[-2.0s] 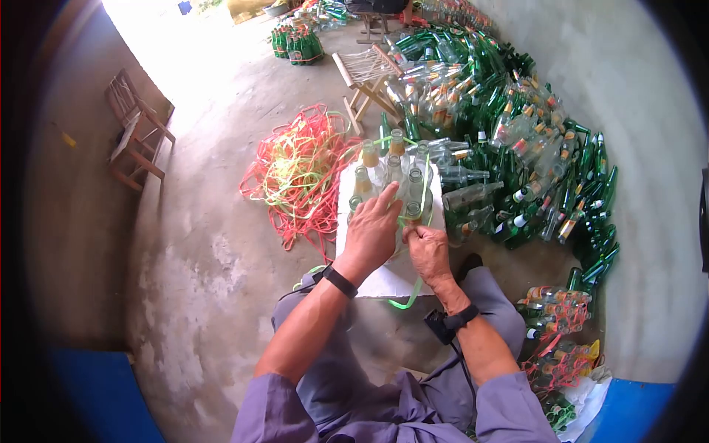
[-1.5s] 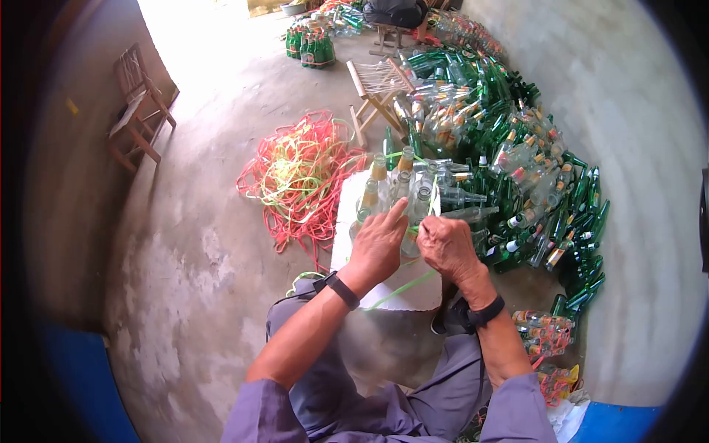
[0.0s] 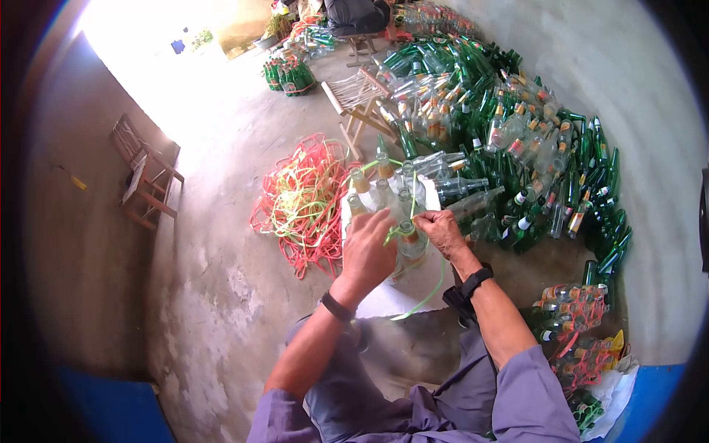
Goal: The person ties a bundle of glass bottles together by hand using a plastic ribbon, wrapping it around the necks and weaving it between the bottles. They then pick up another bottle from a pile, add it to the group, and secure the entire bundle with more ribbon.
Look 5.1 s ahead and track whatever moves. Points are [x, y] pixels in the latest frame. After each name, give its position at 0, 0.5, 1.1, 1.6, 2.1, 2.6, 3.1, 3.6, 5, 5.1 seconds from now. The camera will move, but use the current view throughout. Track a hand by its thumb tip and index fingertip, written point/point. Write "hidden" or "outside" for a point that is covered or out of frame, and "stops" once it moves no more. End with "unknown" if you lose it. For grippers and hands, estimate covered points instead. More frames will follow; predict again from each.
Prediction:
bundle of clear glass bottles: [388, 213] [390, 216] [391, 217] [389, 215] [387, 216] [385, 217] [384, 218] [385, 217] [364, 209] [365, 208]
green plastic ribbon: [405, 229] [409, 218] [407, 219] [402, 218] [401, 218] [399, 218] [401, 217] [409, 227] [405, 206] [403, 205]
left hand: [390, 243]/[393, 221] [388, 221]/[403, 194] [389, 219]/[404, 192] [378, 222]/[386, 207] [371, 215]/[369, 205] [363, 212]/[365, 205] [367, 206]/[373, 203] [409, 236]/[409, 217] [403, 235]/[395, 217] [404, 235]/[395, 216]
right hand: [415, 222]/[413, 222] [407, 217]/[406, 223] [403, 217]/[408, 225] [405, 215]/[405, 225] [404, 218]/[401, 222] [405, 215]/[405, 223] [407, 219]/[403, 224] [409, 218]/[412, 227] [413, 207]/[423, 204] [409, 201]/[417, 199]

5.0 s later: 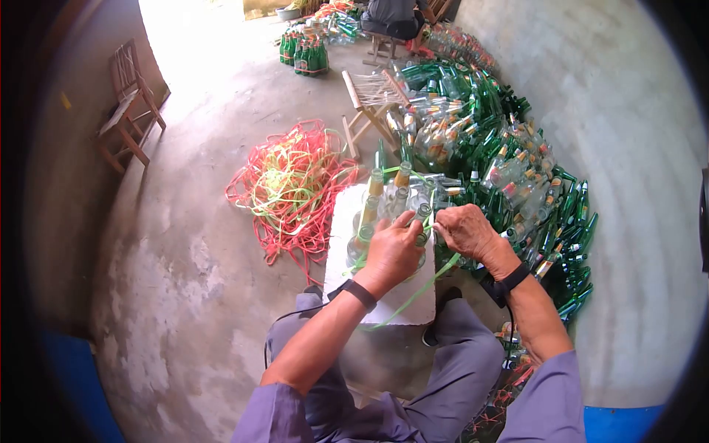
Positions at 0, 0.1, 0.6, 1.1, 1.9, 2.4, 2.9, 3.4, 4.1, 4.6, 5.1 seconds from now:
bundle of clear glass bottles: [388, 215] [388, 214] [390, 212] [396, 215] [394, 222] [394, 226] [397, 227] [396, 228] [409, 226] [405, 225] [402, 222]
green plastic ribbon: [430, 223] [428, 222] [426, 218] [432, 223] [417, 230] [416, 231] [411, 229] [411, 231] [427, 228] [426, 224] [427, 216]
left hand: [420, 250]/[418, 231] [421, 250]/[419, 230] [422, 249]/[418, 228] [423, 251]/[420, 227] [394, 264]/[400, 231] [392, 264]/[358, 232] [378, 248]/[366, 211] [372, 248]/[355, 210] [392, 225]/[397, 212] [423, 216]/[434, 201] [421, 214]/[429, 205]
right hand: [437, 225]/[446, 225] [435, 219]/[443, 219] [418, 199]/[426, 196] [425, 204]/[434, 209] [433, 209]/[426, 220] [433, 206]/[428, 220] [431, 217]/[427, 227] [428, 225]/[426, 231] [435, 225]/[433, 228] [427, 217]/[423, 225] [419, 217]/[421, 232]

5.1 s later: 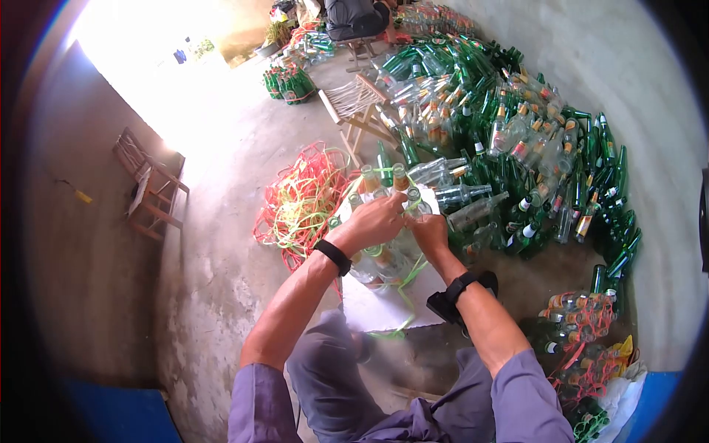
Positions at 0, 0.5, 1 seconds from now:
left hand: [391, 216]/[401, 203] [396, 221]/[399, 199] [363, 202]/[371, 195]

